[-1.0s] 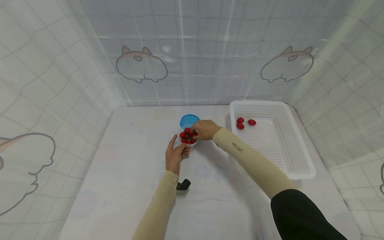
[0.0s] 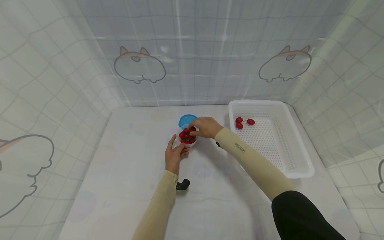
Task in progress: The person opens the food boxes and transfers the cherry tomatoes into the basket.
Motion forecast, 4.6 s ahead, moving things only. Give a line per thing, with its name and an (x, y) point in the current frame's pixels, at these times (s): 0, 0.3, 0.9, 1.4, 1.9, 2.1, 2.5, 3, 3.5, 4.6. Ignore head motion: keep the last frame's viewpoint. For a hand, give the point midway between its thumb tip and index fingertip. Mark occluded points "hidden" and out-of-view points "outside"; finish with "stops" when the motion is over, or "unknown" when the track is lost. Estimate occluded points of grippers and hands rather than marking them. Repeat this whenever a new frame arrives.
red cherry tomato: (193, 130) (193, 127) (198, 120) (211, 114) (227, 110) (236, 109) (245, 113) (250, 122) (249, 125) hidden
right hand: (184, 133) (184, 130) (190, 122) (204, 115) (220, 110) (229, 110) (239, 113) (244, 122) (243, 126) (225, 115)

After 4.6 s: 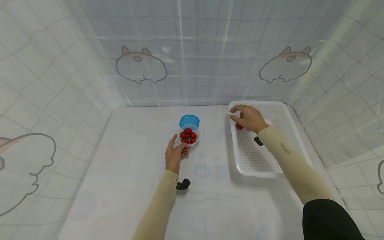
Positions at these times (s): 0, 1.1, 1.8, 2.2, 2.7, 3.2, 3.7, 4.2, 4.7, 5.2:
red cherry tomato: (188, 131) (188, 131) (188, 131) (188, 132) (188, 132) (190, 128) (197, 120) (211, 111) (228, 107) (245, 107)
right hand: (226, 115) (183, 129) (180, 132) (180, 134) (181, 134) (182, 130) (189, 122) (205, 112) (223, 107) (241, 108)

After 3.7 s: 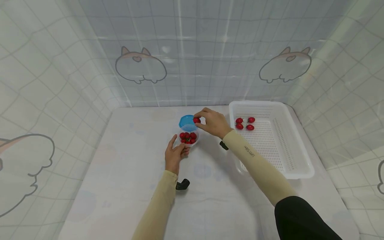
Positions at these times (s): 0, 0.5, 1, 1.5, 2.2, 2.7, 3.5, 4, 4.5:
red cherry tomato: (197, 120) (211, 111) (229, 107) (246, 107) (259, 116) (259, 120) stops
right hand: (189, 122) (205, 112) (223, 107) (241, 108) (254, 115) (255, 120) (241, 106) (212, 107) (190, 116)

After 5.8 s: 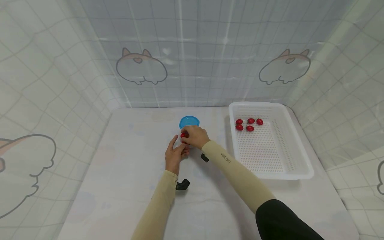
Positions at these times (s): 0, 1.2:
red cherry tomato: (184, 135) (196, 112)
right hand: (176, 136) (189, 112)

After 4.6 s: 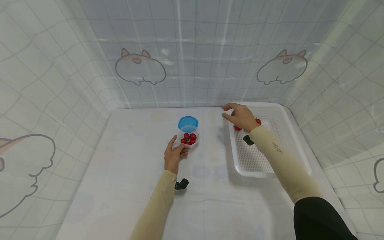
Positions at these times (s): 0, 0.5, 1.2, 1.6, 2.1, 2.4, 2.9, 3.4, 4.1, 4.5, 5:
red cherry tomato: (187, 136) (187, 136) (187, 136) (186, 136) (186, 135) (187, 134) (190, 130) (204, 122) (233, 111) (244, 115) (244, 121)
right hand: (218, 113) (190, 124) (180, 136) (180, 138) (179, 137) (179, 135) (183, 131) (197, 122) (228, 112) (239, 115) (239, 121)

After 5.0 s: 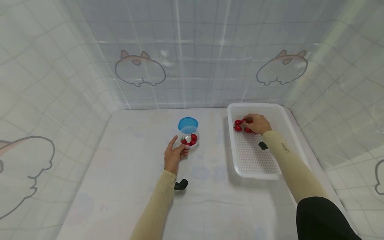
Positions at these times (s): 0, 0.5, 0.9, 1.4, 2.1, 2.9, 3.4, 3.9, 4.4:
right hand: (239, 121) (240, 120) (234, 116) (212, 114) (184, 131) (177, 139) stops

